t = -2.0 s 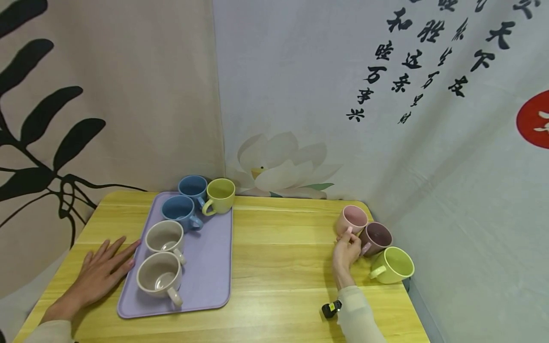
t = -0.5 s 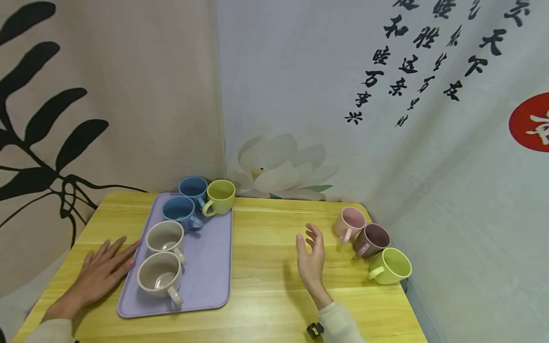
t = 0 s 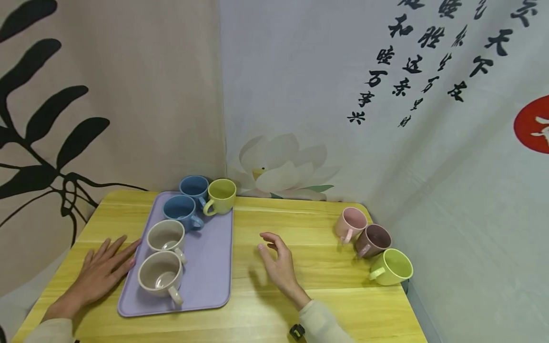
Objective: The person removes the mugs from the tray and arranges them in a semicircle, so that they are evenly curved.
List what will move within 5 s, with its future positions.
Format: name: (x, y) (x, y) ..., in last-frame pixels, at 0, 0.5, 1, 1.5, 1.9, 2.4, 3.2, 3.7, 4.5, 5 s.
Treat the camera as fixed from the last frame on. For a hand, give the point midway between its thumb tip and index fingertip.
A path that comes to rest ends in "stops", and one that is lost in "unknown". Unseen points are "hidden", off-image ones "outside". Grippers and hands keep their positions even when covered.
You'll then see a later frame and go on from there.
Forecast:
beige mug: (160, 274) (160, 274) (160, 274) (160, 274) (160, 274) (160, 275) (160, 285) (211, 271) (273, 230) (290, 223)
right hand: (256, 239) (232, 245) (201, 258) (185, 281) (174, 299) (171, 301) (185, 303) (229, 290) (278, 252) (291, 245)

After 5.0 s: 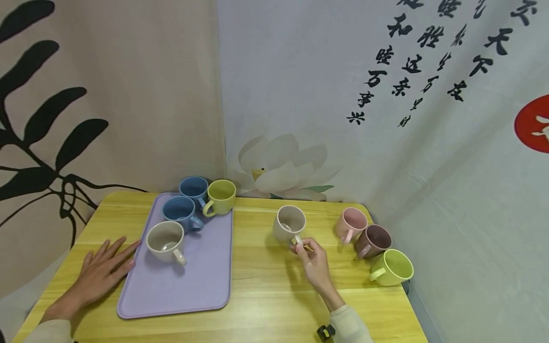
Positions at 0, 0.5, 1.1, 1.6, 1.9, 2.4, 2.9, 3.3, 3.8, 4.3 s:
beige mug: (290, 224) (303, 219) (307, 221) (308, 223) (313, 220) (323, 216) (328, 214) stops
right hand: (291, 246) (301, 240) (304, 242) (307, 241) (311, 238) (319, 233) (323, 229) (324, 229) (322, 226) (309, 221)

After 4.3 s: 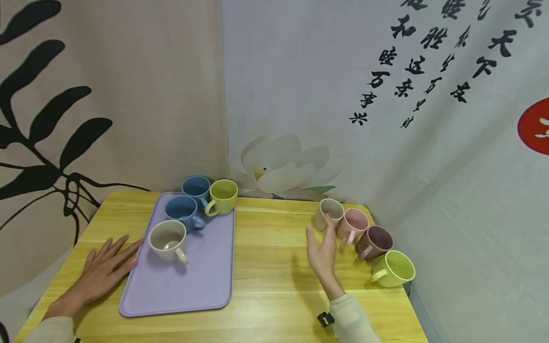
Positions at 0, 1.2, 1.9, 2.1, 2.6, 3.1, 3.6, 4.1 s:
beige mug: (168, 241) (168, 241) (168, 241) (168, 241) (168, 240) (169, 243) (176, 250) (186, 254)
right hand: (310, 221) (237, 232) (202, 246) (193, 251) (174, 263) (175, 264) (185, 269) (201, 273)

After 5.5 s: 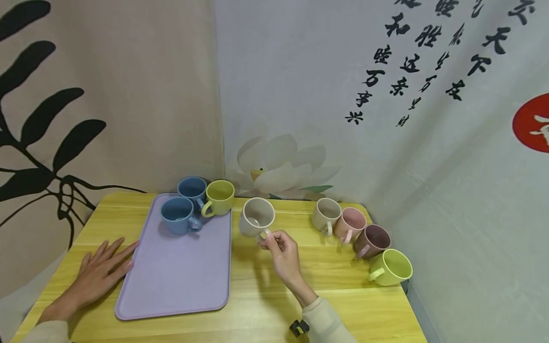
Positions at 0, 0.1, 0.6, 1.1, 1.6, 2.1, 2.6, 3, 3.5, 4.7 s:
beige mug: (257, 217) (261, 216) (273, 212) (279, 211) (296, 207) (301, 207) (302, 210) stops
right hand: (261, 237) (264, 236) (273, 231) (279, 229) (292, 223) (296, 222) (298, 224) (299, 226) (304, 227) (206, 229)

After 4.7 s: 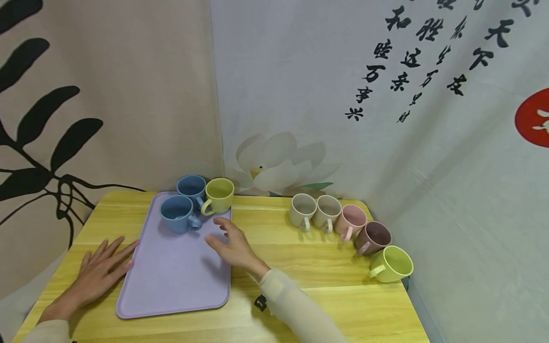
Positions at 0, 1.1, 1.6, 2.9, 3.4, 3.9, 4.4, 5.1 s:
blue mug: (178, 214) (178, 215) (184, 224) (241, 213) (261, 211) (274, 209) (277, 210) (279, 213)
right hand: (205, 228) (189, 226) (194, 239) (246, 232) (263, 229) (273, 225) (276, 226) (279, 230)

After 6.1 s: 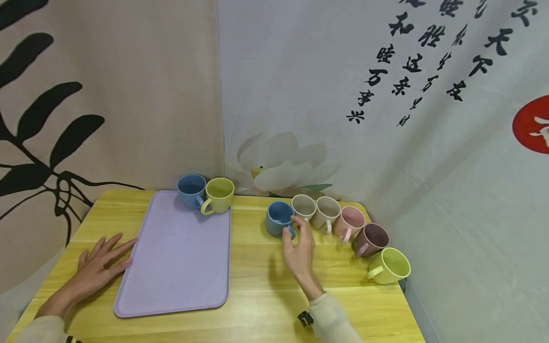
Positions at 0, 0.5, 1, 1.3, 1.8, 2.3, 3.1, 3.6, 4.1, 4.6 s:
yellow-green mug: (220, 194) (220, 194) (220, 194) (220, 194) (220, 193) (219, 195) (221, 204) (241, 216) (257, 228) (267, 240)
right hand: (282, 223) (226, 220) (203, 217) (198, 215) (196, 212) (201, 213) (225, 216) (247, 231) (267, 243) (279, 251)

